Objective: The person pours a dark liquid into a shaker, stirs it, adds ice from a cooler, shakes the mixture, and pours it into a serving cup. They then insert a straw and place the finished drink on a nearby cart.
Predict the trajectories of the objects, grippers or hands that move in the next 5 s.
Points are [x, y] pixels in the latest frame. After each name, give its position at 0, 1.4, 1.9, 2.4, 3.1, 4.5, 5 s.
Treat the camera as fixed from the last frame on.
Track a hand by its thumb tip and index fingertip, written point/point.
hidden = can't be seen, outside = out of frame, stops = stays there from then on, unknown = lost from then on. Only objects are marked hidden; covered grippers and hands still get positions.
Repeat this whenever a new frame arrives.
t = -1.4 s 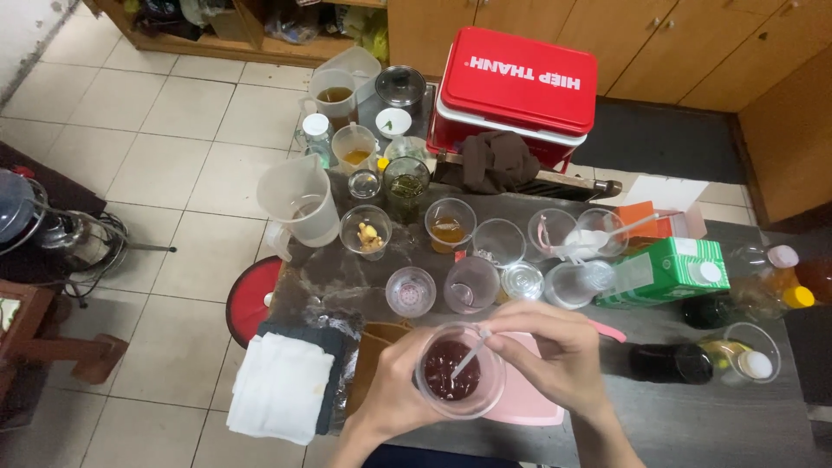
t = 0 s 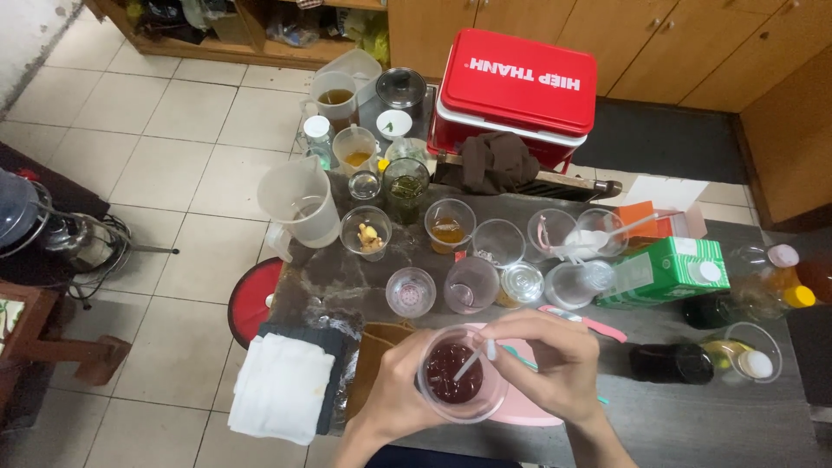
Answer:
white bendy straw: [473, 356] [484, 359] [486, 355] [483, 345] [492, 353] [493, 378] [487, 383]
left hand: [485, 404]/[465, 333] [488, 410]/[469, 341] [488, 404]/[468, 334] [489, 398]/[468, 324] [483, 385]/[456, 320] [482, 401]/[458, 335] [488, 412]/[464, 339]
right hand: [485, 347]/[486, 336] [492, 345]/[494, 341] [496, 343]/[494, 337] [492, 335]/[500, 307] [513, 357]/[509, 346] [527, 375]/[515, 367] [510, 368]/[497, 376]

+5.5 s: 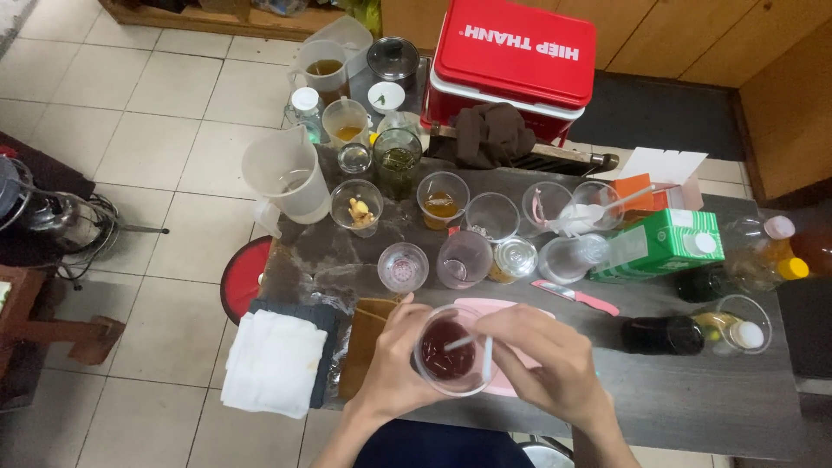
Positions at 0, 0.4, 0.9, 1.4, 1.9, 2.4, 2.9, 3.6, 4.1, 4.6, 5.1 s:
clear plastic cup of dark red drink: [454, 351] [446, 342] [447, 346] [429, 338] [419, 332] [353, 309] [322, 260] [316, 271] [289, 281] [327, 284] [333, 286]
white bendy straw: [477, 341] [484, 356] [471, 349] [460, 336] [457, 329] [398, 303] [353, 246] [350, 260] [322, 268] [360, 278] [365, 268]
left hand: [479, 385]/[456, 316] [473, 375]/[449, 308] [470, 378]/[449, 314] [454, 366]/[434, 304] [450, 362]/[418, 295] [384, 326]/[353, 280] [346, 272]/[319, 243] [337, 283]/[304, 250] [312, 293]/[275, 267] [347, 299]/[312, 267] [360, 292]/[311, 269]
right hand: [491, 337]/[471, 333] [498, 336]/[476, 350] [490, 331]/[469, 341] [469, 343]/[461, 330] [461, 361]/[468, 309] [475, 354]/[484, 310] [492, 365]/[500, 322] [475, 378]/[476, 347] [447, 376]/[446, 344] [447, 374]/[448, 341] [404, 309]/[427, 291]

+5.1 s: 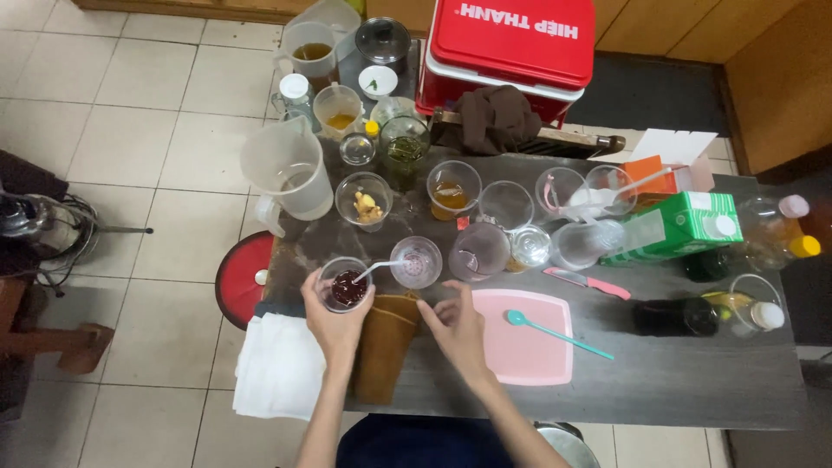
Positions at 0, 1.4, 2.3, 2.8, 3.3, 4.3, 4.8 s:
clear plastic cup of dark red drink: [346, 286] [342, 288] [342, 288] [342, 288] [342, 288] [282, 324] [127, 342]
white bendy straw: [377, 265] [371, 257] [371, 257] [371, 257] [371, 257] [301, 315] [80, 321]
empty clear plastic cup with printed logo: [416, 263] [487, 247] stops
brown folded cloth: [385, 346] [385, 346] [414, 240] [417, 344] [399, 366] stops
left hand: [375, 290]/[322, 269] [386, 355]/[366, 344] [422, 266]/[420, 240] [416, 382]/[422, 351] [374, 317]/[308, 300] [323, 363]/[303, 308] [146, 395]/[142, 321]
right hand: [421, 306]/[443, 286] [509, 282]/[525, 235] [499, 302]/[532, 266] [472, 306]/[522, 269] [416, 330]/[416, 312] [278, 329]/[288, 331] [6, 353]/[36, 352]

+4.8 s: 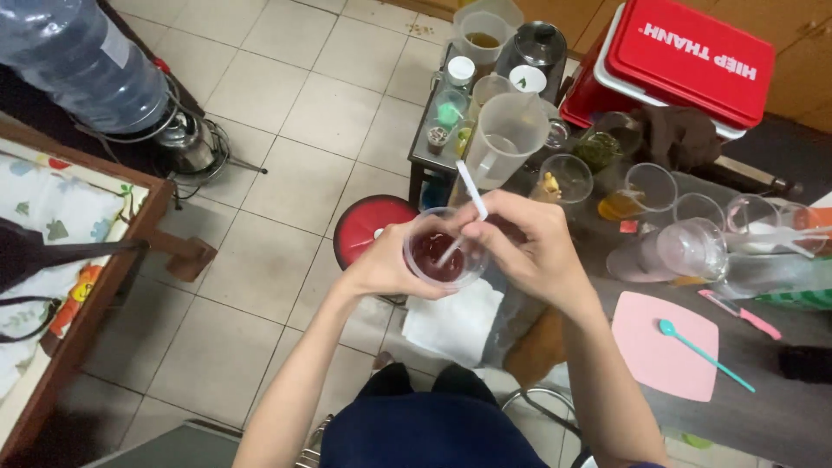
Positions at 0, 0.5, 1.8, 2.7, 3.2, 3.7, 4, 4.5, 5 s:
clear plastic cup of dark red drink: [445, 250] [369, 224] [335, 57] [462, 66] [507, 120] [493, 167] stops
white bendy straw: [471, 218] [365, 191] [341, 57] [453, 87] [495, 134] [483, 177] [486, 174] [489, 168] [483, 171]
left hand: [455, 298]/[458, 236] [383, 261]/[388, 205] [331, 71]/[353, 60] [439, 66]/[466, 45] [408, 77]/[418, 80] [374, 100]/[382, 104] [358, 113]/[365, 117] stops
right hand: [463, 224]/[463, 232] [355, 184]/[360, 194] [339, 53]/[336, 38] [453, 71]/[469, 80] [493, 125]/[506, 134] [482, 175]/[495, 179] stops

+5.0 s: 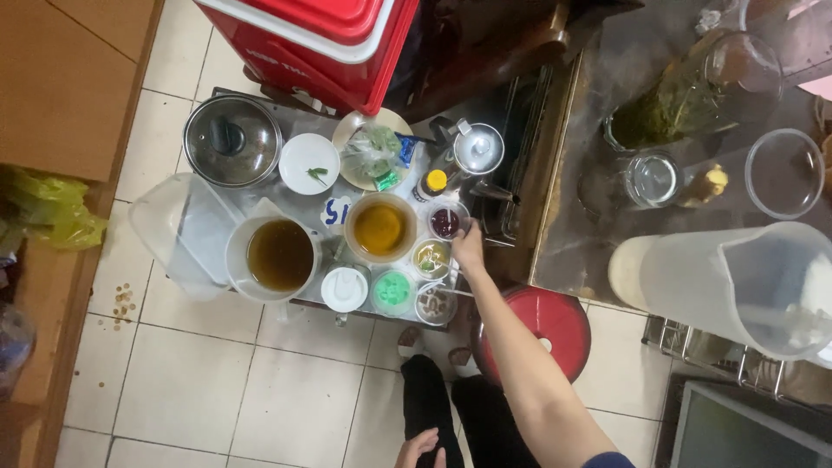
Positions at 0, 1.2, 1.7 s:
white bendy straw: [456, 233] [461, 257] hidden
left hand: [443, 445]/[438, 427] [436, 462]/[427, 440] outside/[428, 454]
right hand: [462, 230]/[463, 219] [462, 289]/[479, 257] [521, 450]/[519, 423]

